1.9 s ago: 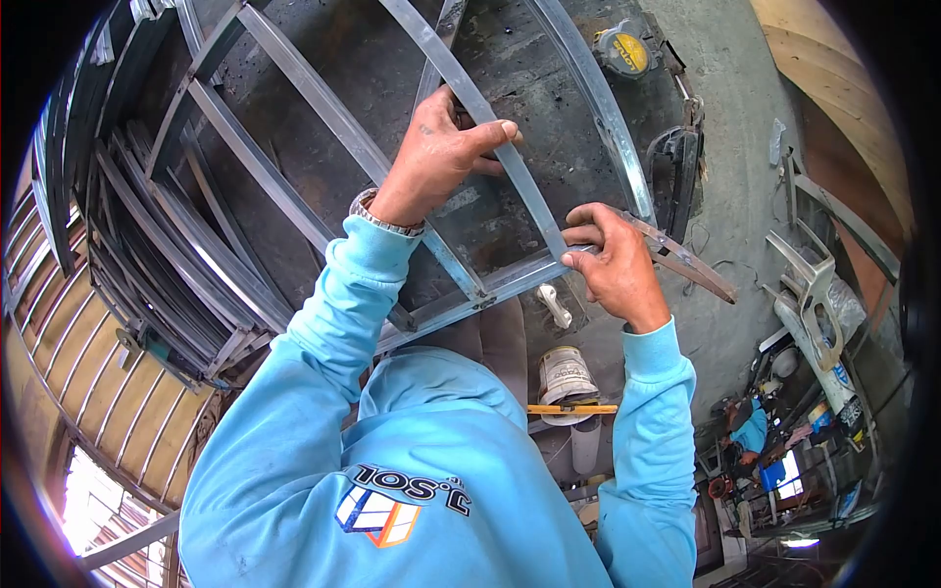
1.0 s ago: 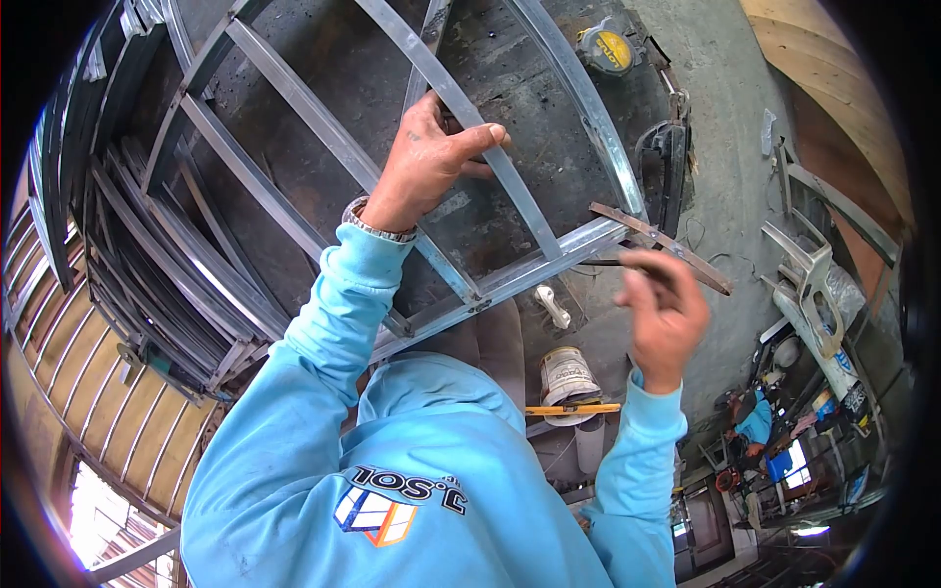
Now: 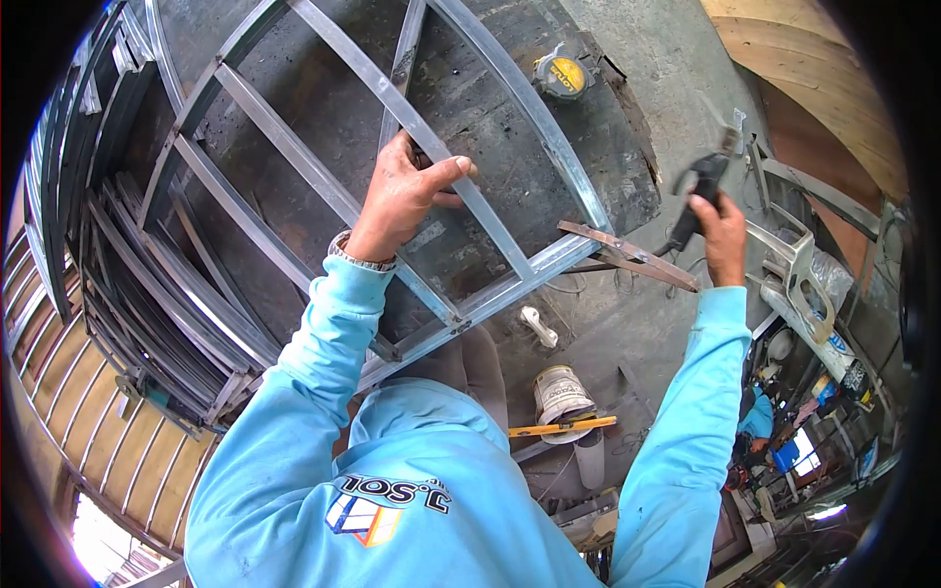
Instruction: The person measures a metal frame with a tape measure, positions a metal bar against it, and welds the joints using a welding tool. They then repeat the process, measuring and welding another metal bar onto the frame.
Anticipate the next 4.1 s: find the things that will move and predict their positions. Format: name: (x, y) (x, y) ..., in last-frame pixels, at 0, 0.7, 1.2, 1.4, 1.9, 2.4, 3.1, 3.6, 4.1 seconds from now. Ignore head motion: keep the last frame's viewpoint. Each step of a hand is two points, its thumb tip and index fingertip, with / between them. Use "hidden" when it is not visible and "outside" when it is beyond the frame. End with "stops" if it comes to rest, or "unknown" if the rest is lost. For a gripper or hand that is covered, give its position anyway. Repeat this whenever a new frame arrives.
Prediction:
black welding electrode holder: (706, 184) (576, 402) (531, 368) (531, 366) (530, 370) (554, 384) (547, 380) (609, 398) (771, 271)
right hand: (695, 197)/(694, 188) (531, 405)/(577, 390) (491, 377)/(536, 358) (491, 377)/(536, 356) (495, 376)/(538, 365) (499, 385)/(544, 365) (506, 385)/(549, 364) (565, 391)/(611, 375) (752, 269)/(748, 259)

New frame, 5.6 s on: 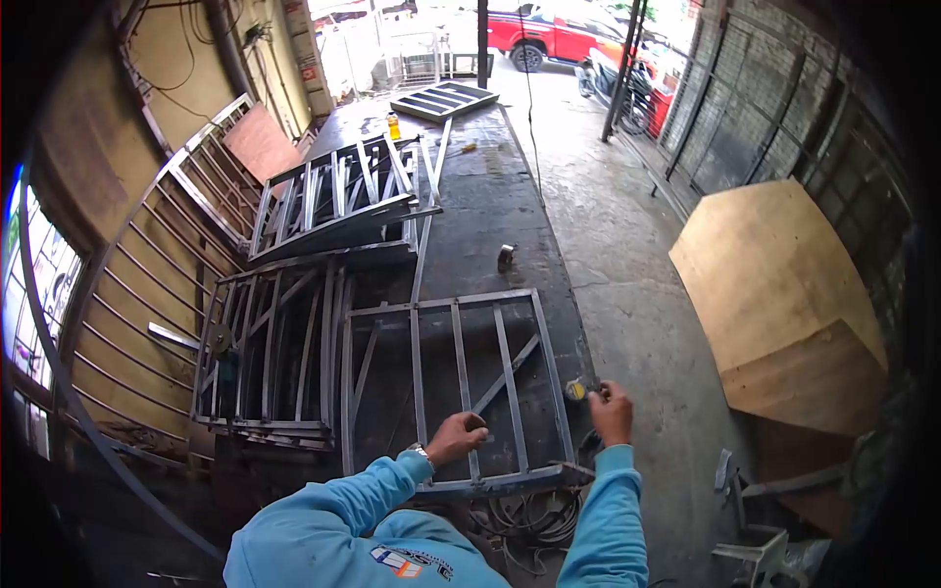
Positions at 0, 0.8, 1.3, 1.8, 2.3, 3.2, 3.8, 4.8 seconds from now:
yellow tape measure: (578, 390) (578, 388) (552, 358) (592, 319) (546, 294) stops
left hand: (485, 429)/(483, 425) (518, 377)/(518, 377) (542, 346)/(549, 354) (498, 317)/(494, 321) (513, 335)/(501, 333) (506, 341)/(488, 330) (506, 341)/(494, 341) (507, 342)/(494, 341)
right hand: (591, 394)/(603, 383) (567, 391)/(580, 376) (553, 350)/(552, 342) (580, 322)/(582, 319) (540, 295)/(542, 295) stops

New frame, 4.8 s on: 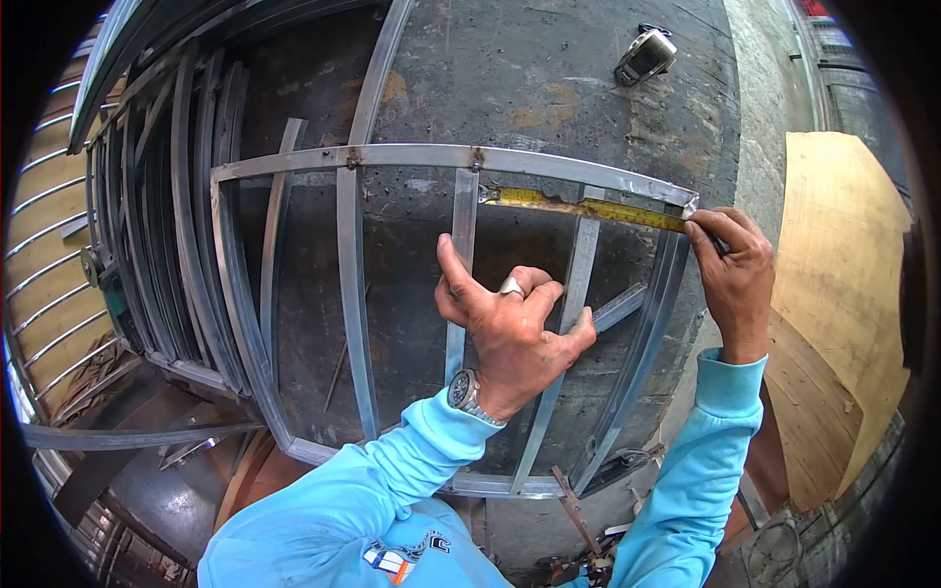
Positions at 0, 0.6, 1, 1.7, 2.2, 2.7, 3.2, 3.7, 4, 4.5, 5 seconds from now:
black welding electrode holder: (620, 467) (620, 467) (620, 467) (620, 467) (625, 468) (745, 497) (768, 403) (650, 316) stops
yellow tape measure: (712, 235) (743, 251) (683, 344) (665, 380) (665, 380) (665, 380) (665, 380) hidden hidden hidden hidden
square steel bar: (566, 335) (561, 346) stops
right hand: (693, 223)/(694, 214) (731, 236)/(728, 230) (673, 336)/(696, 334) (636, 470)/(642, 482) (607, 468)/(611, 477) (735, 489)/(732, 485) (731, 425)/(744, 389) (633, 345)/(651, 319) stops

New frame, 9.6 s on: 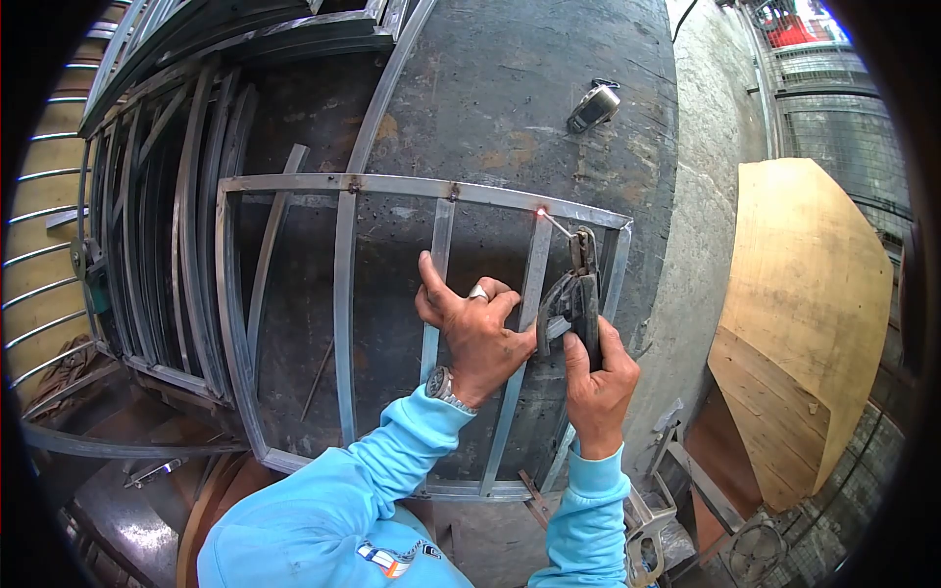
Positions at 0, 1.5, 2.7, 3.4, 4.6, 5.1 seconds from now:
black welding electrode holder: (579, 300) (586, 300) (584, 298) (597, 300) (719, 518) (604, 492)
left hand: (552, 317)/(513, 301) (540, 316)/(514, 302) (545, 316)/(515, 298) (539, 315)/(514, 301) (545, 319)/(512, 289) (443, 439)/(439, 419)
right hand: (571, 334)/(584, 314) (577, 335)/(591, 314) (574, 331)/(588, 310) (580, 333)/(598, 314) (702, 514)/(706, 503) (594, 487)/(589, 480)

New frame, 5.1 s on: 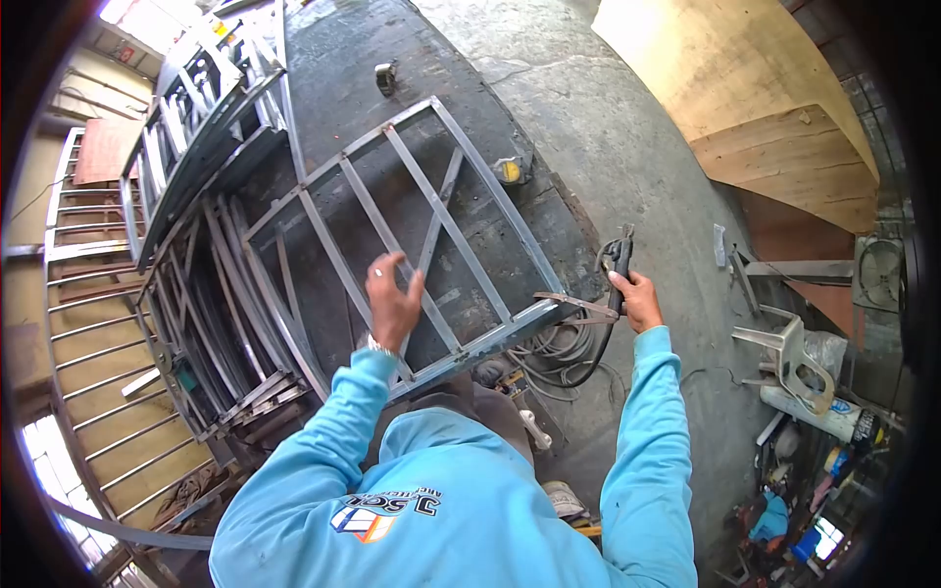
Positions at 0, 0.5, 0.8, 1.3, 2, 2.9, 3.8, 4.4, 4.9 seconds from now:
black welding electrode holder: (619, 265) (584, 255) stops
yellow tape measure: (512, 171) (512, 171) (512, 171) (541, 170) (512, 366) (451, 183) (499, 79) (491, 87) (487, 86)
left hand: (418, 274)/(401, 255) (448, 312)/(434, 286) (526, 217)/(527, 184) (549, 182)/(542, 165) (507, 342)/(522, 330) (436, 200)/(445, 193) (361, 184)/(336, 180) (375, 197)/(363, 195) (374, 196)/(362, 195)
right hand: (612, 271)/(609, 274) (616, 273)/(609, 272) (628, 352)/(621, 356) (570, 451)/(574, 444) (486, 390)/(515, 328) (435, 202)/(458, 183) (491, 88)/(495, 87) (485, 95)/(486, 94) (482, 94)/(484, 93)

